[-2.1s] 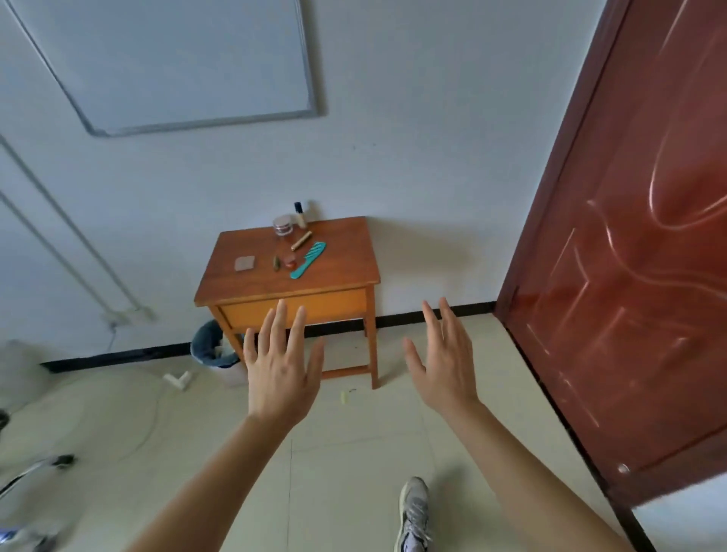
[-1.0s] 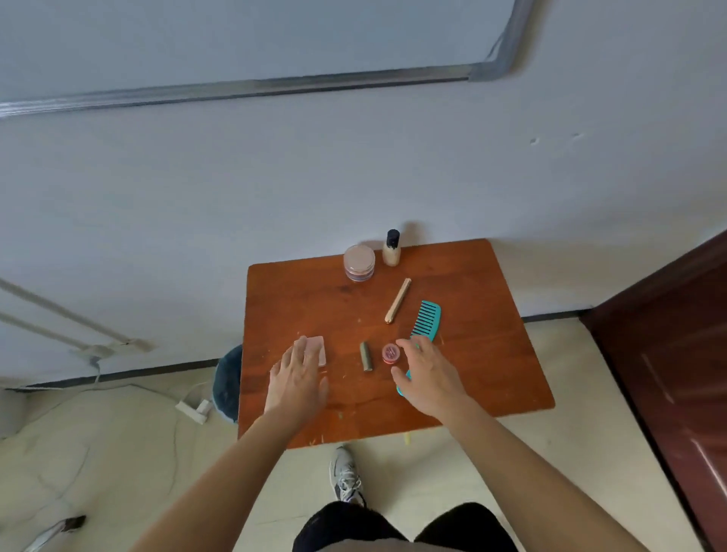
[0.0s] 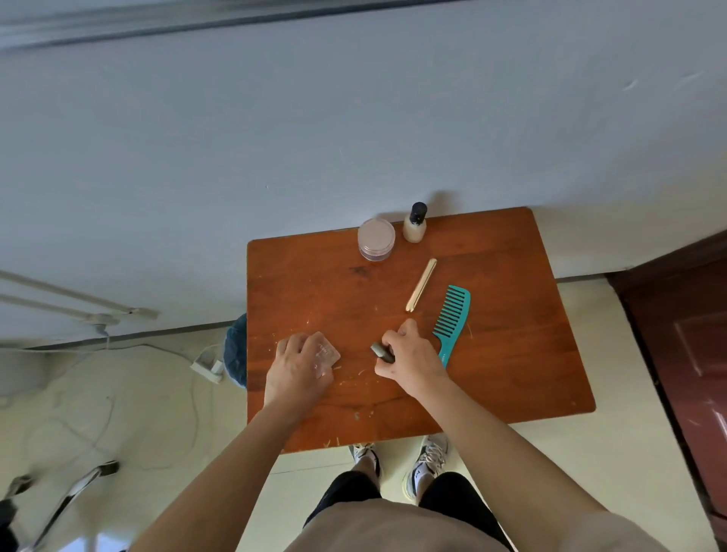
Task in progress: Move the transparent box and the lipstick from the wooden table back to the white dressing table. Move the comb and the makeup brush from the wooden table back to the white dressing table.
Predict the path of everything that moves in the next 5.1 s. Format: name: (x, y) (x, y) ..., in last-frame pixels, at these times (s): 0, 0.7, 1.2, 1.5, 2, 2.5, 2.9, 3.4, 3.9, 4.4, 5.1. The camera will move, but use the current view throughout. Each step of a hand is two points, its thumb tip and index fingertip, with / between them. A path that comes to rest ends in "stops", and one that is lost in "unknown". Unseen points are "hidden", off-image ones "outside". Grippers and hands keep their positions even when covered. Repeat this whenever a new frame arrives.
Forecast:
small transparent square box: (323, 354) (542, 284) outside outside hidden hidden outside outside outside stops
olive-gold lipstick tube: (383, 353) (667, 359) outside hidden hidden hidden hidden outside outside outside outside
small round red cosmetic pot: hidden (681, 368) outside outside hidden hidden hidden hidden hidden outside outside
left hand: (331, 367)/(320, 335) (547, 316)/(555, 257) outside unknown
right hand: (378, 358)/(388, 347) (650, 359)/(665, 356) outside outside unknown

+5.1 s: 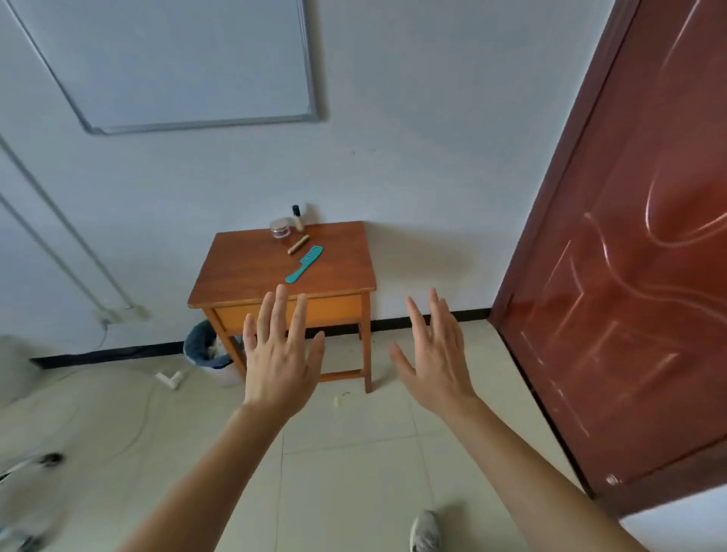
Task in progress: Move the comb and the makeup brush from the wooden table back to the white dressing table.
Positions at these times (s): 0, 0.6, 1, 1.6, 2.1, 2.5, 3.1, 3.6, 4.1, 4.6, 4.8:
teal comb: (304, 264) (304, 264) (304, 264) (304, 264) (312, 265) (358, 248) (533, 482) outside hidden outside outside
slim gold makeup brush: (298, 244) (298, 244) (298, 244) (298, 244) (299, 240) (339, 217) (512, 338) outside hidden outside outside
left hand: (319, 335)/(300, 301) (285, 226)/(271, 212) (274, 218)/(267, 210) (296, 242)/(291, 245) (295, 243)/(290, 245) (332, 222)/(329, 224) (481, 343)/(475, 337) outside unknown
right hand: (393, 340)/(413, 299) (341, 228)/(347, 215) (317, 230)/(323, 222) (302, 247)/(323, 253) (308, 255)/(321, 256) (354, 236)/(362, 241) (527, 458)/(529, 479) outside unknown

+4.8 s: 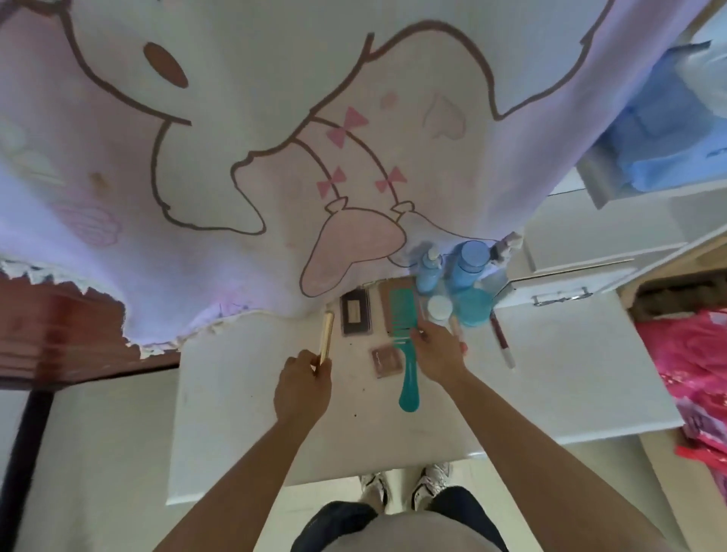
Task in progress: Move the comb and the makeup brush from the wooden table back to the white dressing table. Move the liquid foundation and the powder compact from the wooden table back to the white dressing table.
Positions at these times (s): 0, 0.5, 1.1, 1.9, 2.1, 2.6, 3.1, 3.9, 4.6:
teal comb: (407, 347) (393, 327) stops
left hand: (325, 356)/(318, 363) (331, 350)/(324, 358) (309, 321)/(294, 318) outside unknown
right hand: (416, 329)/(411, 334) (405, 315)/(399, 313) (402, 286)/(400, 298) outside outside outside outside outside outside

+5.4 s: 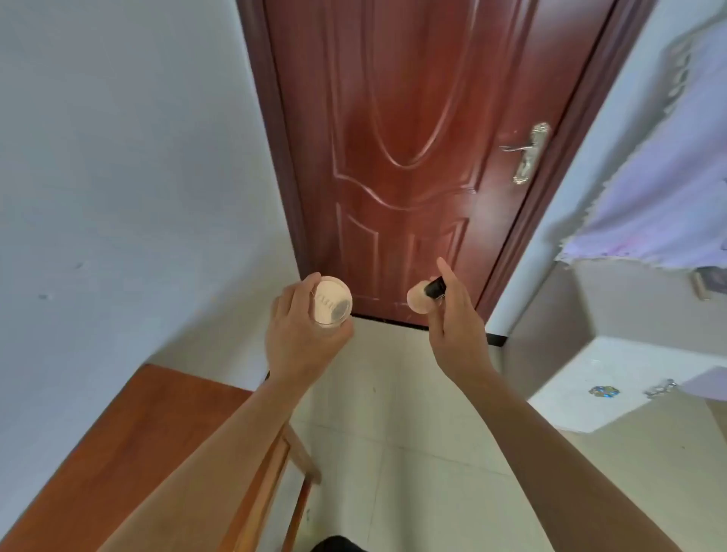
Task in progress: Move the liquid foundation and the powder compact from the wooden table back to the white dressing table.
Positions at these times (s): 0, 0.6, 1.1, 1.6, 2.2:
foundation bottle with black cap: (426, 295) outside outside outside outside
round pink powder compact: (331, 302) outside outside outside (689, 281)
left hand: (349, 321)/(318, 278) outside outside outside (707, 290)/(681, 270)
right hand: (432, 303)/(441, 263) outside outside outside outside

